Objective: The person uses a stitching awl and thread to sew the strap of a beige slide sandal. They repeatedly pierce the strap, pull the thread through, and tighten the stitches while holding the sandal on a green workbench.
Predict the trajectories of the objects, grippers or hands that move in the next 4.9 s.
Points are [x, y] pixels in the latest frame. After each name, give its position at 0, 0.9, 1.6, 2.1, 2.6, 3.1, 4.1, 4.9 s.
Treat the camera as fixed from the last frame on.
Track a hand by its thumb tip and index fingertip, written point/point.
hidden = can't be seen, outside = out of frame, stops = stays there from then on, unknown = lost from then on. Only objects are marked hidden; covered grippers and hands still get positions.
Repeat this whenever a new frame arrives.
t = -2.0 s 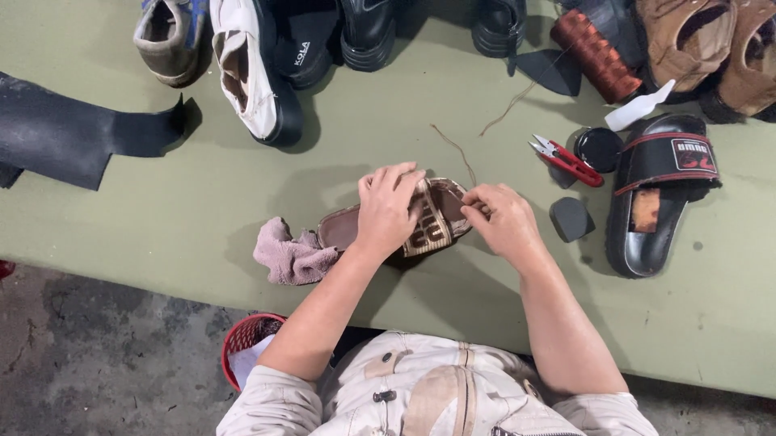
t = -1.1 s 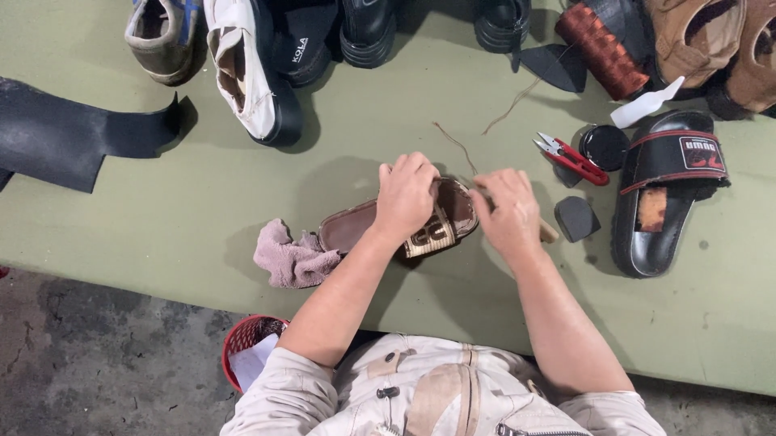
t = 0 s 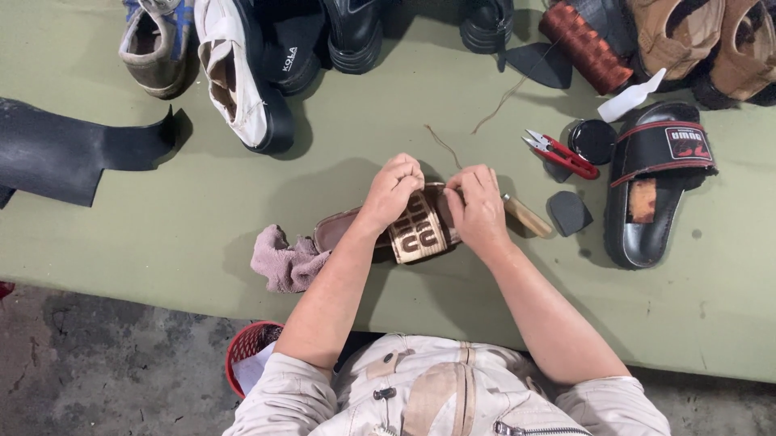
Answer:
brown stitching thread: [451, 154] [431, 187] [430, 189] [433, 184] [438, 185] [430, 182] stops
left hand: [422, 179]/[417, 190] [422, 190]/[422, 193] [431, 197]/[426, 187] [422, 194]/[420, 185] [427, 192]/[429, 187] [421, 185]/[418, 186] [418, 186]/[420, 181] [425, 192]/[420, 192]
right hand: [447, 190]/[452, 190] [437, 192]/[438, 192] [434, 193]/[432, 190] [447, 188]/[444, 187] [449, 190]/[449, 188] [439, 182]/[446, 181] [436, 195]/[430, 192] [437, 187]/[432, 187]

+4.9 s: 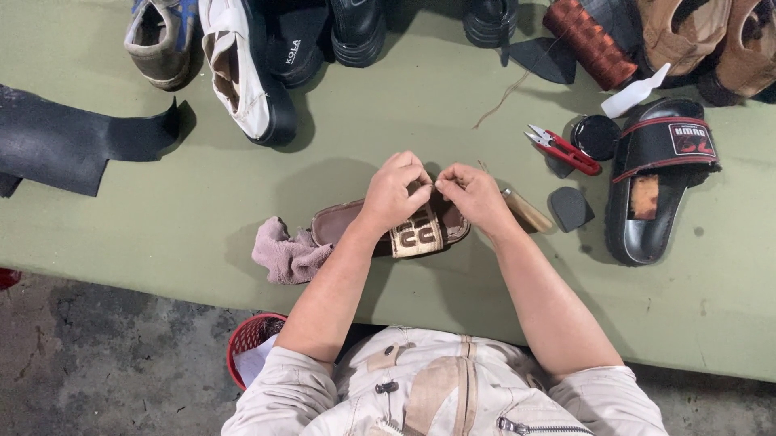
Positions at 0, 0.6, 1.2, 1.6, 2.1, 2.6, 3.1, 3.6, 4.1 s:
beige slide sandal: [393, 223] [392, 225] [393, 225] [394, 226] [390, 206] [391, 204] [394, 207] [392, 196] [390, 190]
brown stitching thread: [433, 184] [430, 185] [435, 191] [481, 191] [494, 226] [435, 182] [432, 183] [402, 161] [384, 156]
left hand: [430, 189]/[425, 188] [426, 187]/[419, 190] [434, 194]/[429, 196] [420, 207]/[413, 184] [415, 193]/[397, 180] [399, 170]/[414, 166] [411, 184]/[402, 190] [379, 158]/[368, 172] [357, 154]/[348, 168]
right hand: [443, 183]/[438, 183] [438, 197]/[437, 191] [431, 210]/[436, 210] [525, 183]/[528, 185] [475, 201]/[475, 181] [440, 186]/[439, 181] [444, 187]/[440, 183] [446, 195]/[434, 193] [448, 194]/[435, 196]

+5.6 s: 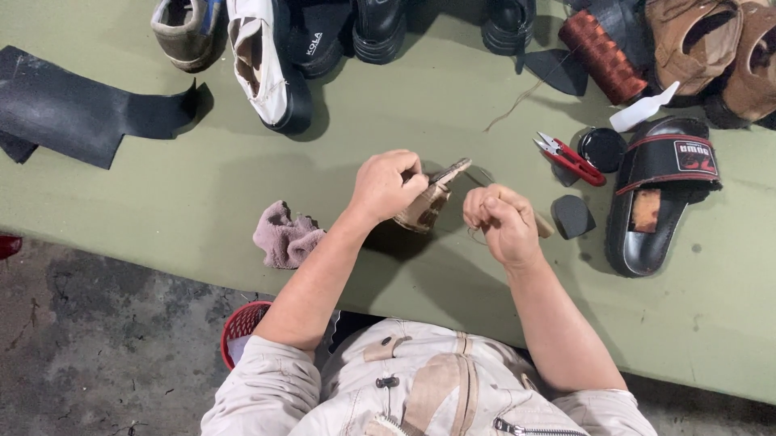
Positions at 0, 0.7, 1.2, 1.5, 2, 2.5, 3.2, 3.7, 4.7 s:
beige slide sandal: [412, 203] [411, 206] [393, 206] [405, 212] [416, 211] [413, 209] [411, 223] [418, 221] [409, 231]
brown stitching thread: [467, 224] [483, 187] [408, 168] stops
left hand: [424, 178]/[413, 183] [427, 172]/[413, 181] [439, 202]/[407, 185] [429, 194]/[415, 186] [431, 188]/[431, 180] [424, 188]/[426, 179] [429, 169]/[425, 195] [413, 201]/[431, 183] [359, 176]/[362, 121]
right hand: [486, 200]/[487, 220] [507, 181]/[513, 190] [433, 221]/[432, 198] [474, 191]/[487, 164] [466, 201]/[476, 175] [468, 202]/[476, 170] [438, 228]/[461, 212] [508, 195]/[510, 180] [451, 221]/[446, 200]

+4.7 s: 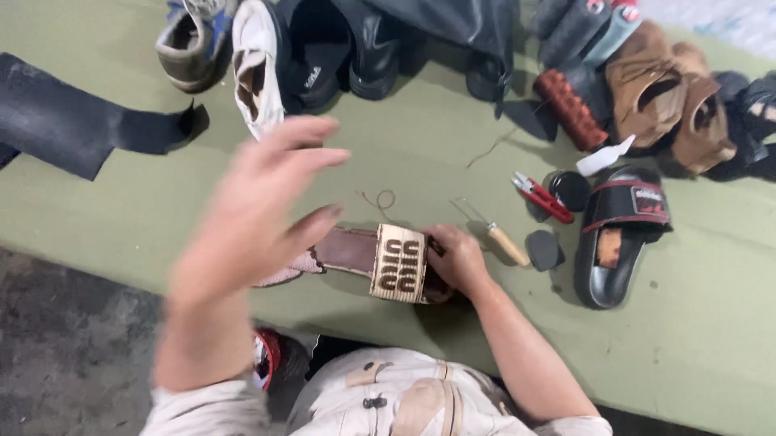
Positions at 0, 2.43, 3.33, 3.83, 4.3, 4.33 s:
left hand: [336, 210]/[338, 162] [358, 393]/[350, 295] [404, 239]/[396, 226] [404, 244]/[394, 233] [401, 236]/[393, 224] [401, 235]/[393, 222]
right hand: [425, 251]/[421, 230] [437, 242]/[434, 229] [444, 233]/[434, 223] [472, 218]/[463, 210] [498, 250]/[513, 231] [501, 251]/[514, 233]

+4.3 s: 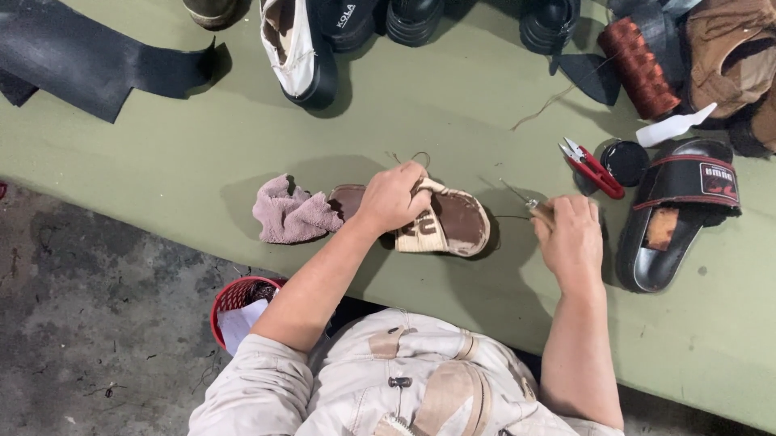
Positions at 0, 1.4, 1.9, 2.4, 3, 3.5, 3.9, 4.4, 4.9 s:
wooden-handled stitching awl: [538, 212] [493, 240] [484, 243] [466, 234] [478, 269] [482, 277] [473, 260] [465, 259] [459, 244]
left hand: [429, 194]/[421, 180] [435, 193]/[426, 181] [438, 197]/[429, 185] [443, 207]/[429, 196] [450, 239]/[431, 204] [436, 223]/[429, 224] [429, 215]/[423, 224] [427, 218]/[420, 213] [424, 212]/[418, 209]
right hand: [534, 222]/[552, 205] [487, 248]/[487, 229] [481, 250]/[485, 232] [468, 244]/[472, 229] [472, 275]/[483, 255] [483, 267]/[467, 264] [465, 267]/[479, 245] [475, 250]/[453, 248] [452, 251]/[464, 233]

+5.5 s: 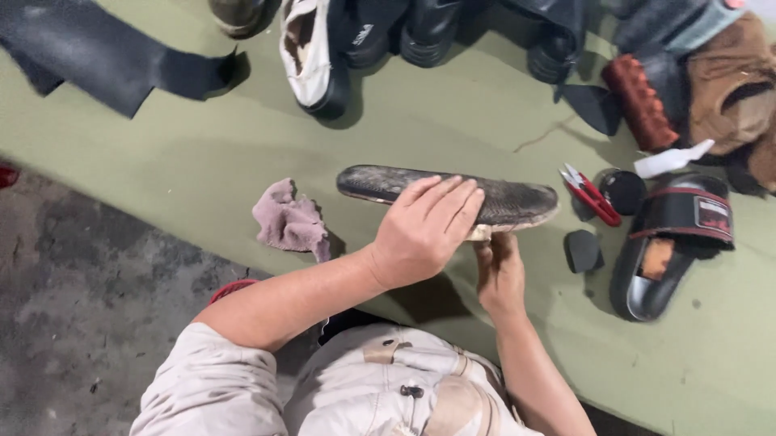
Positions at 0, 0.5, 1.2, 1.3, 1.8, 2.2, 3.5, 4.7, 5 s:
beige slide sandal: [446, 200] [442, 196] [433, 191] [433, 193] [435, 191] [436, 192] [427, 215] stops
wooden-handled stitching awl: [490, 247] [484, 239] [484, 252] [482, 253] [485, 235] [479, 235] [466, 251] stops
brown stitching thread: [429, 176] [429, 176] [429, 176] [429, 176] [429, 176] [429, 176] [468, 183] stops
left hand: [476, 223]/[479, 194] [459, 203]/[459, 184] [461, 204]/[459, 189] [460, 205]/[458, 191] [462, 200]/[457, 193] [462, 206]/[455, 195] [463, 187]/[460, 190] [454, 192]/[450, 194] [456, 186]/[455, 187]
right hand: [483, 243]/[486, 227] [472, 245]/[492, 230] [493, 242]/[471, 247] [493, 241]/[468, 245] [478, 237]/[492, 231] [485, 231]/[469, 233] [460, 249]/[470, 241] stops

